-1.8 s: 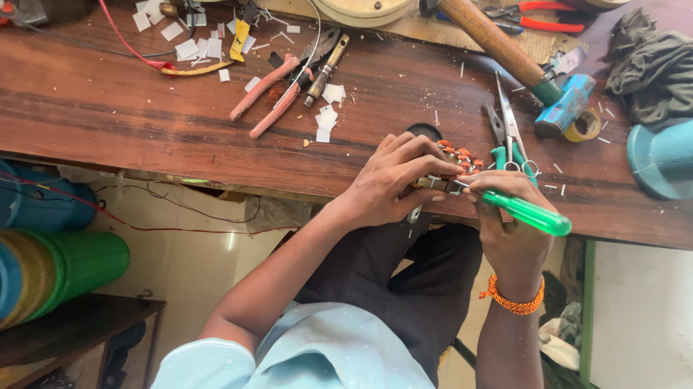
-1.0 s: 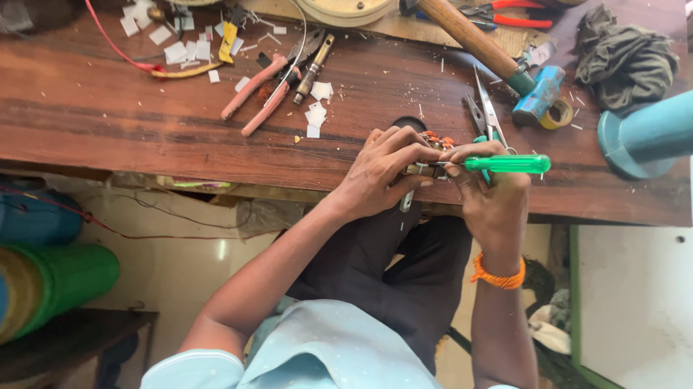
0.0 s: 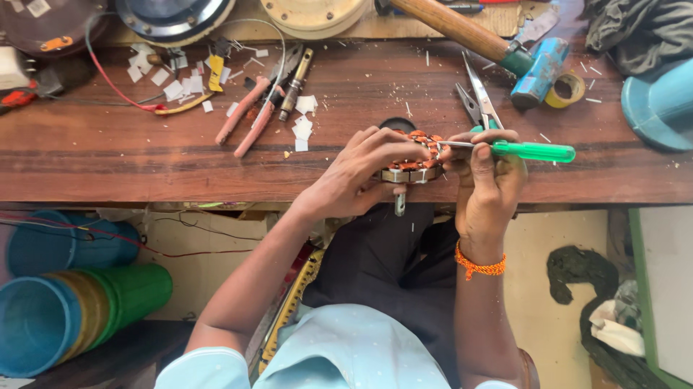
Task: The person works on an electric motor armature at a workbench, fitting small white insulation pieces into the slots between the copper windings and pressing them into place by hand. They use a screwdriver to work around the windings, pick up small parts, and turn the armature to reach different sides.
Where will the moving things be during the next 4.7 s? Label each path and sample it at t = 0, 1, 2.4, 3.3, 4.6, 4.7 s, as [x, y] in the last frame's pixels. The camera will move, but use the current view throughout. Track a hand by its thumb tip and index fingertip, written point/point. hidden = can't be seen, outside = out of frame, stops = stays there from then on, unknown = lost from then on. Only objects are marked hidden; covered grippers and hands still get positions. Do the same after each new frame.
green-handled screwdriver: [509, 149] [508, 140] [504, 134] [479, 217] [448, 235] [463, 227]
left hand: [401, 194]/[416, 151] [400, 195]/[423, 159] [411, 192]/[423, 156] [414, 188]/[420, 159] stops
right hand: [483, 143]/[478, 140] [485, 134]/[478, 130] [483, 127]/[476, 125] [444, 200]/[455, 194] [419, 198]/[436, 198] [422, 196]/[439, 194]

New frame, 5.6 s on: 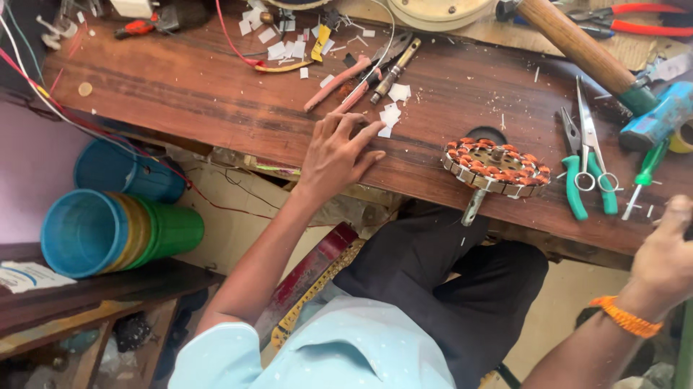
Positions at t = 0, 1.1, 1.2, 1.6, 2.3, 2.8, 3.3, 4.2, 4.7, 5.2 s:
steel scissors: [589, 137] outside outside [447, 274] [439, 274] [452, 268] [429, 257] [423, 256] [500, 272] [604, 146]
white insulation piece: [384, 131] [369, 174] [380, 178] [449, 239] [438, 239] [424, 221] [420, 231] [422, 222] [420, 207] [413, 218]
left hand: [380, 155]/[379, 125] [364, 175]/[365, 163] [374, 185]/[378, 165] [445, 232]/[447, 230] [437, 233]/[438, 233] [417, 215]/[422, 215] [416, 223]/[421, 218] [421, 216]/[424, 216] [423, 202]/[425, 200] [407, 219]/[405, 216]
right hand: [670, 203]/[663, 220] outside [638, 284]/[662, 273] [416, 339]/[412, 291] [417, 333]/[411, 294] [413, 328]/[417, 294] [398, 319]/[398, 277] [395, 319]/[393, 281] [449, 315]/[449, 285] [585, 167]/[600, 153]

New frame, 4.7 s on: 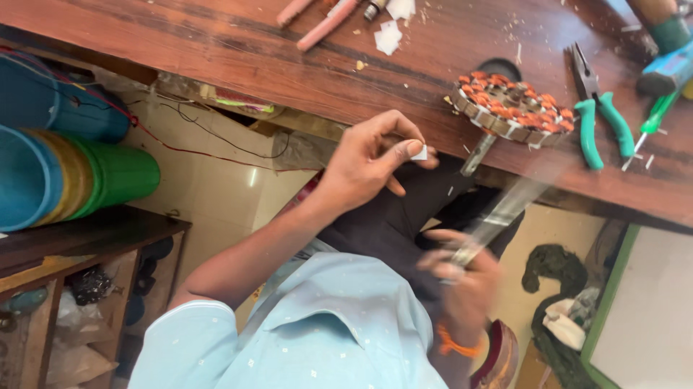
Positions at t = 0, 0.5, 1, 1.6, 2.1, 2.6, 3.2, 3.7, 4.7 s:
steel scissors: [493, 221] [611, 87] [619, 69] stops
white insulation piece: [419, 152] [407, 166] [459, 221] [473, 217] [479, 207] [486, 197] hidden hidden [610, 212]
left hand: [422, 146]/[423, 144] [400, 165]/[397, 162] [436, 218]/[434, 214] [448, 214]/[449, 212] [432, 176]/[438, 169] [458, 194]/[470, 185] [436, 217]/[440, 212] [433, 180]/[448, 177] [488, 145]/[526, 123]
right hand: [435, 264]/[436, 234] [586, 110]/[602, 94] [452, 216]/[463, 207] [459, 217]/[476, 217] [441, 176]/[440, 173] [471, 187]/[479, 182] [451, 221]/[466, 223] [445, 185]/[453, 179] [600, 217]/[606, 218]

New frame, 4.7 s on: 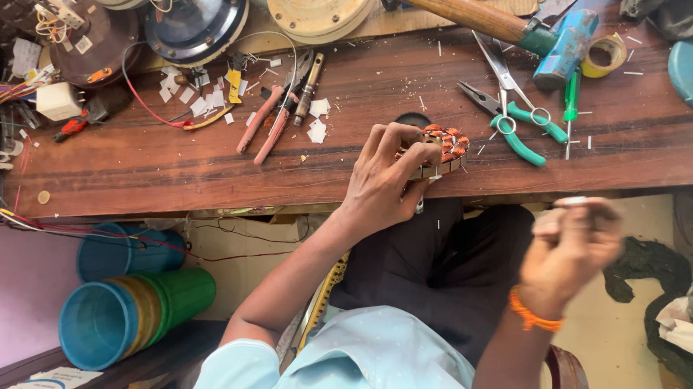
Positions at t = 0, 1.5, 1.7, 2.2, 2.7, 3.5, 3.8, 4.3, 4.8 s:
teal-handled needle-nose pliers: [505, 118] [562, 180] [505, 234] [438, 214] [432, 245] [490, 126] stops
white insulation piece: [574, 201] [634, 102] [634, 102] [634, 102] [634, 102] [634, 102] [639, 104] [498, 228] [447, 263]
white insulation piece: [435, 178] [447, 170] [446, 169] [444, 168] [452, 190] [490, 70] stops
left hand: [426, 181]/[437, 157] [434, 173]/[448, 144] [434, 175]/[447, 145] [431, 175]/[444, 147] [434, 172]/[444, 140] [431, 158]/[439, 127] [435, 159]/[441, 129] [454, 253]/[461, 212] [442, 268]/[448, 257]
right hand: [580, 206]/[587, 205] [541, 230]/[553, 163] [484, 241]/[473, 219] [429, 222]/[436, 198] [413, 245]/[418, 234] [670, 87]/[671, 80] [641, 102]/[644, 89] [506, 228]/[507, 223] [457, 260]/[456, 260]

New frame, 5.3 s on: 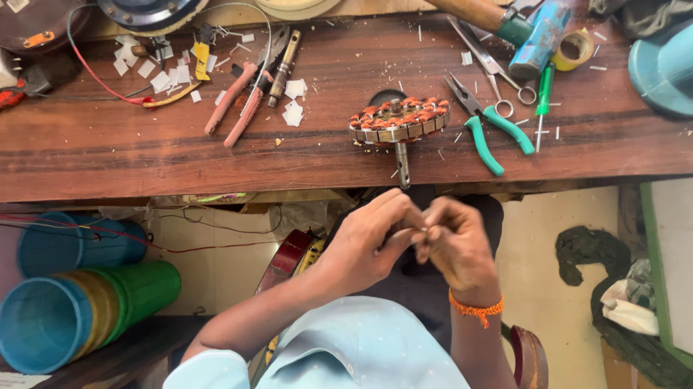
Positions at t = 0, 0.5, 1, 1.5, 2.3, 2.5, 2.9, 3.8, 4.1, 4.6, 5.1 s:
copper-wound motor armature: [398, 121] [413, 116] [408, 104] [410, 106] [410, 101] [410, 103] [416, 104] [415, 126] [405, 139] [407, 146] [408, 146]
white insulation piece: [423, 230] [442, 128] [418, 110] [412, 104] [411, 99] [414, 98] [406, 106] [392, 140] [400, 154] [403, 158] [403, 161]
left hand: [416, 236]/[418, 224] [421, 134]/[429, 64] [418, 121]/[430, 68] [423, 118]/[431, 82] [424, 99]/[429, 80] [421, 105]/[426, 82] [420, 107]/[419, 82] [419, 137]/[429, 107] [414, 164]/[414, 111] [423, 163]/[401, 132] [424, 171]/[401, 140]
right hand: [430, 224]/[428, 223] [452, 118]/[457, 117] [442, 108]/[443, 105] [444, 106]/[443, 93] [439, 100]/[446, 90] [441, 104]/[444, 94] [434, 114]/[433, 104] [425, 128]/[445, 105] [415, 157]/[433, 116] [414, 164]/[429, 130] [414, 168]/[428, 136]

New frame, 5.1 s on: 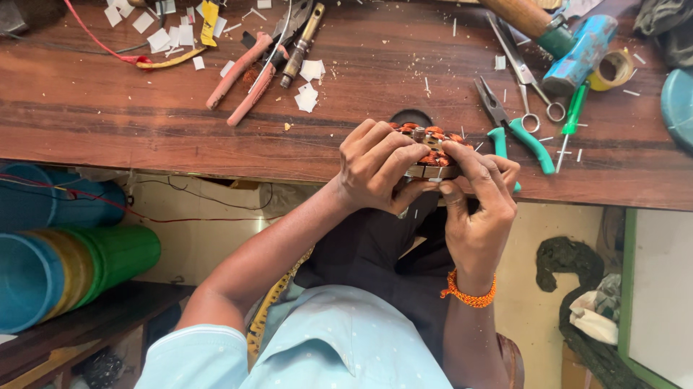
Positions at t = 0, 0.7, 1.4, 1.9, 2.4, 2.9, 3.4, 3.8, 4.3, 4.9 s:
copper-wound motor armature: [428, 152] [429, 153] [420, 152] [424, 151] [424, 123] [436, 132] [435, 116] [437, 111] [438, 123] [428, 125]
left hand: [441, 181]/[422, 146] [435, 180]/[422, 150] [427, 193]/[419, 163] [407, 175]/[431, 146] [403, 135]/[421, 106] [427, 143]/[477, 106] [437, 135]/[461, 70] [432, 130]/[465, 89] [433, 141]/[463, 105] [428, 141]/[458, 110]
right hand: [432, 178]/[451, 145] [440, 177]/[450, 151] [430, 183]/[439, 159] [487, 186]/[506, 153] [550, 173]/[544, 155] [469, 160]/[471, 142] [449, 149]/[460, 123] [457, 154]/[459, 126] [533, 78]/[523, 73] [504, 44]/[512, 43]

